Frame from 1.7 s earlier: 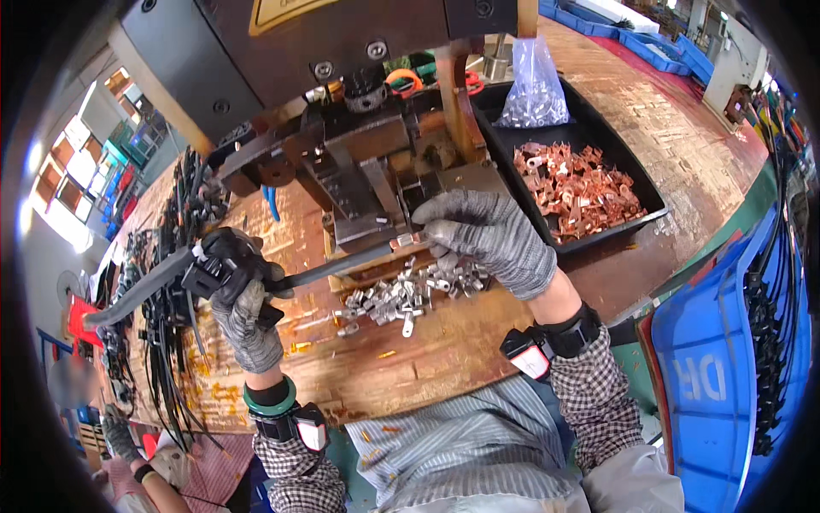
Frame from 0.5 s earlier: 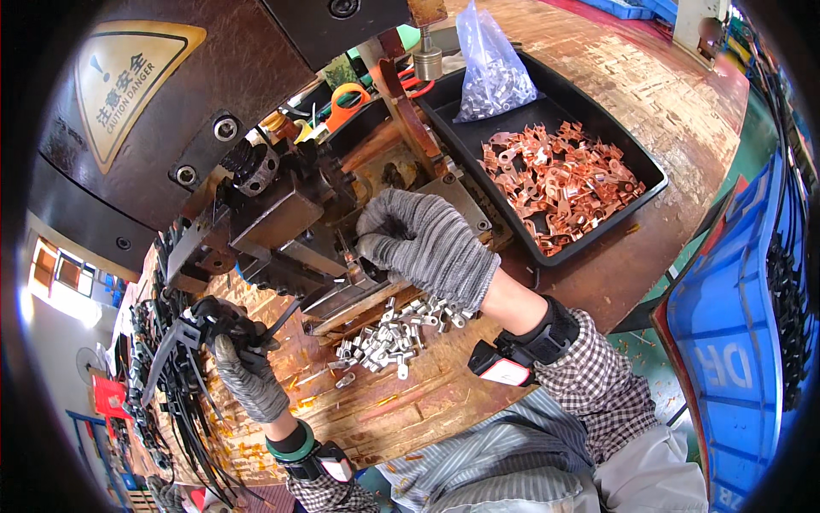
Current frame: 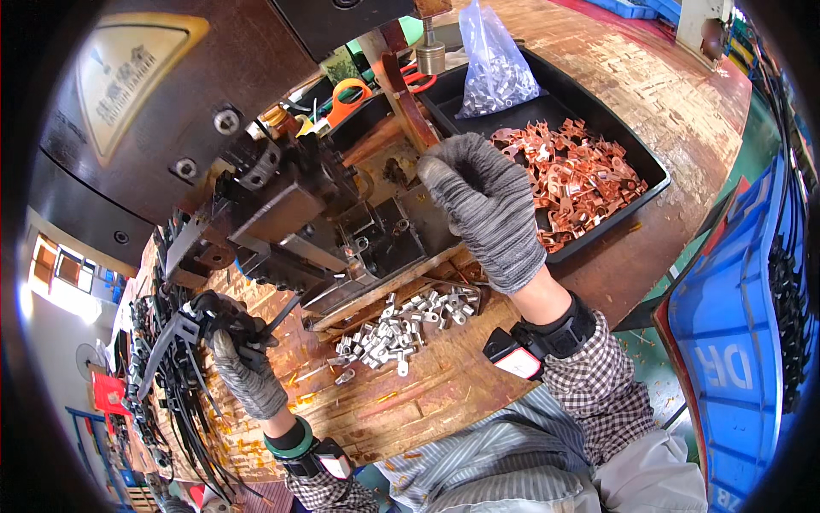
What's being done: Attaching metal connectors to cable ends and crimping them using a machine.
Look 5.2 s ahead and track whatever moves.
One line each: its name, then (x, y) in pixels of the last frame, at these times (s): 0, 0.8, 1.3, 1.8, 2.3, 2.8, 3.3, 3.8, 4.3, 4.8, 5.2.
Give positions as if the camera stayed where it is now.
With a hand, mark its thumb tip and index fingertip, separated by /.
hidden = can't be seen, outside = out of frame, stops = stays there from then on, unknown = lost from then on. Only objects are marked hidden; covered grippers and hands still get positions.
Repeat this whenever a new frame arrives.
black cable assembly with coil: (218, 317) (228, 409) (317, 454) (532, 508) hidden (759, 253) hidden hidden hidden hidden hidden
black cable assembly with coil: hidden hidden hidden hidden hidden hidden (178, 285) (178, 285) (202, 328) (252, 366) (239, 382)
left hand: (219, 336)/(223, 311) (273, 428)/(258, 396) (347, 479)/(306, 430) (408, 460)/(368, 407) (410, 453)/(384, 393) (386, 451)/(364, 402) (317, 413)/(296, 380) (198, 335)/(189, 330) (229, 371)/(218, 355) (422, 458)/(396, 431) (445, 444)/(433, 417)
right hand: (428, 171)/(432, 174) (401, 409)/(407, 398) (372, 453)/(362, 403) (584, 490)/(572, 427) unknown

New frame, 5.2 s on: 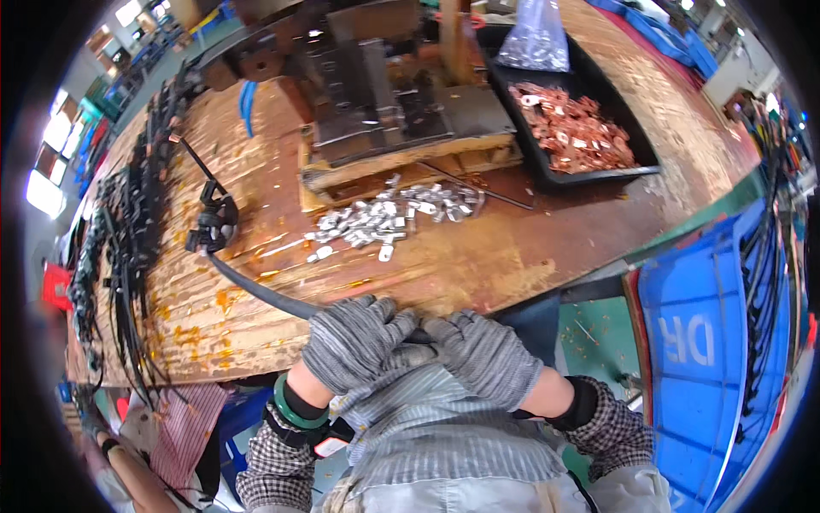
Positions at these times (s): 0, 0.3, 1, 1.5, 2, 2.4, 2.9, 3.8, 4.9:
black cable assembly with coil: (215, 221) (206, 230) (219, 223) (199, 241) (206, 245) (204, 247) (208, 247) (201, 242) (196, 240)
copper ring terminal: hidden hidden hidden hidden (505, 242) (466, 274) (462, 278) (460, 277) (458, 285)
left hand: (415, 352)/(407, 320) (420, 363)/(413, 335) (406, 335)/(414, 314) (431, 320)/(443, 290) (419, 296)/(430, 263) (390, 298)/(398, 273) (382, 293)/(415, 263) (216, 251)/(208, 247) (218, 243)/(213, 253)
right hand: (446, 355)/(436, 326) (442, 363)/(435, 343) (487, 281)/(491, 276) (571, 149)/(583, 139) (501, 251)/(518, 227) (480, 279)/(466, 267) (478, 273)/(460, 270) (470, 274)/(462, 270) (471, 282)/(462, 278)

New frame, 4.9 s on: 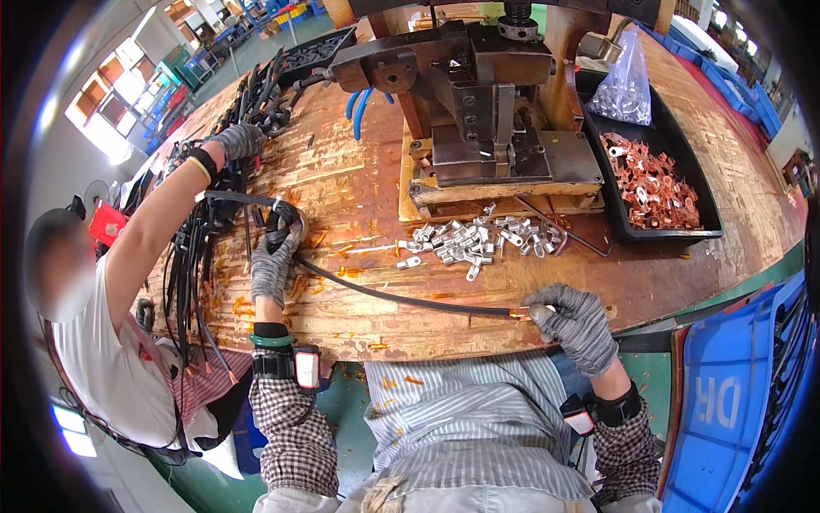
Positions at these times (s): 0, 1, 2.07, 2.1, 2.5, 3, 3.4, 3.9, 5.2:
black cable assembly with coil: (282, 224) (248, 210) (197, 210) (196, 210) (200, 207) (204, 207) (204, 204) (181, 228) (338, 253)
copper ring terminal: (525, 313) (535, 299) (510, 163) (510, 161) (509, 155) (503, 142) (503, 142) (458, 163) (511, 61)
left hand: (297, 231)/(287, 239) (253, 222)/(254, 220) (211, 229)/(215, 213) (211, 229)/(214, 212) (207, 230)/(214, 216) (205, 227)/(213, 217) (204, 226)/(210, 214) (205, 228)/(209, 212) (332, 287)/(372, 245)
right hand: (537, 312)/(530, 308) (546, 296)/(539, 288) (538, 159)/(525, 148) (536, 157)/(523, 146) (531, 141)/(521, 138) (520, 134)/(513, 133) (521, 131)/(516, 131) (572, 116)/(566, 116) (423, 424)/(394, 390)

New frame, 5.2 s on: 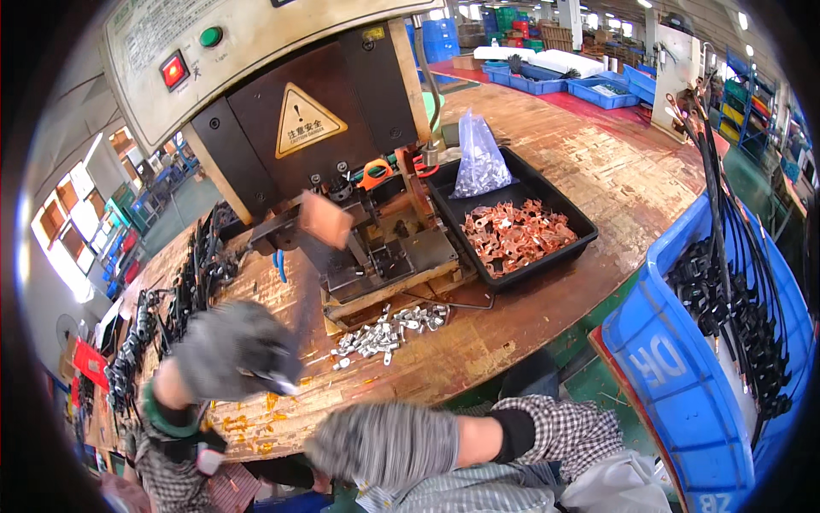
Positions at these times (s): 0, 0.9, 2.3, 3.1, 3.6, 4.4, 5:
black cable assembly with coil: (266, 366) (314, 407) (306, 391) (305, 392) (307, 396) (298, 404) (274, 342)
copper ring terminal: (325, 221) (194, 349) hidden (185, 373) (186, 370) (200, 355) (194, 339)
silver cable lug: hidden hidden (403, 357) (400, 362) (391, 375) (393, 346) (364, 273)
left hand: (270, 386)/(283, 357) (402, 423)/(389, 385) (374, 367)/(375, 353) (382, 374)/(384, 362) (389, 392)/(382, 369) (317, 407)/(285, 385) (273, 351)/(249, 343)
right hand: (352, 462)/(321, 439) (398, 423)/(380, 407) (416, 358)/(414, 356) (413, 351)/(411, 354) (401, 365)/(396, 367) (397, 335)/(406, 347) (376, 264)/(377, 278)

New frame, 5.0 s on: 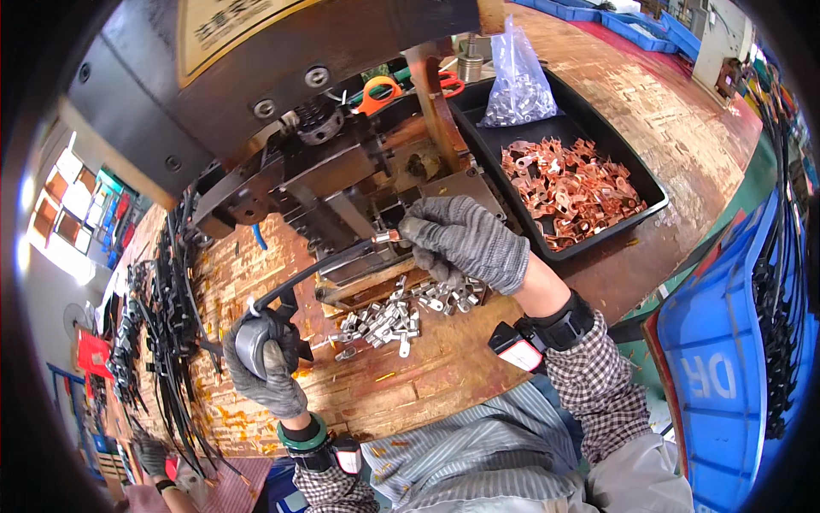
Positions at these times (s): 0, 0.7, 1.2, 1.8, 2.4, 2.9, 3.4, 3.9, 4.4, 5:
black cable assembly with coil: (264, 340) (293, 385) (270, 345) (267, 339) (267, 339) (270, 334) (260, 322) (249, 323) (250, 320) (242, 314)
copper ring terminal: (159, 358) (135, 343) hidden hidden hidden hidden hidden hidden hidden hidden
silver cable lug: (389, 236) (405, 230) (387, 234) (376, 227) (375, 226) (376, 233) (372, 235) stops
left hand: (266, 343)/(237, 328) (319, 393)/(255, 368) (289, 361)/(237, 339) (264, 348)/(237, 331) (263, 348)/(235, 330) (263, 343)/(243, 325) (240, 324)/(235, 311) (230, 318)/(230, 309) (227, 311)/(231, 303) (218, 301)/(223, 296)
right hand: (407, 223)/(407, 242) (418, 215)/(419, 233) (397, 223)/(401, 242) (390, 217)/(399, 230) (389, 216)/(400, 234) (387, 214)/(398, 231) (383, 216)/(389, 230) (382, 219)/(387, 226) (382, 217)/(388, 226) (385, 209)/(400, 212)

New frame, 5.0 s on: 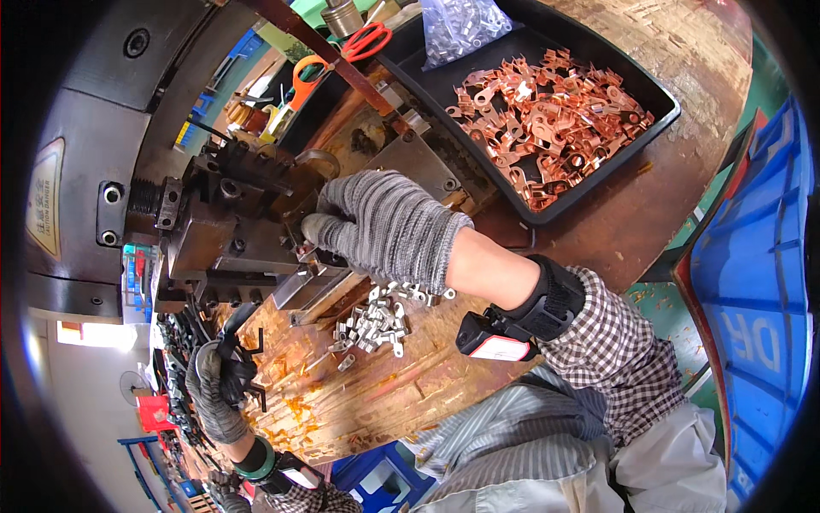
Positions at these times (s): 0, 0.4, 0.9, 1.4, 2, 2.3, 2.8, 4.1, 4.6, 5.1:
black cable assembly with coil: (224, 372) (227, 370) (225, 371) (250, 414) (366, 487) outside hidden hidden hidden hidden
black cable assembly with coil: hidden hidden hidden hidden (193, 265) (193, 265) (193, 265) (193, 265) (193, 265) (208, 328)
silver cable lug: (305, 251) (299, 251) (304, 244) (357, 319) (454, 446) hidden hidden hidden hidden hidden
left hand: (212, 356)/(218, 346) (212, 353)/(219, 347) (211, 357)/(216, 348) (241, 409)/(243, 391) (385, 485)/(344, 468) outside outside (427, 416)/(409, 397) (260, 379)/(238, 375) (241, 388)/(252, 379)
right hand: (311, 226)/(337, 217) (324, 195)/(349, 191) (331, 188)/(347, 182) (362, 292)/(388, 280) (489, 396)/(485, 357) outside/(382, 474) unknown

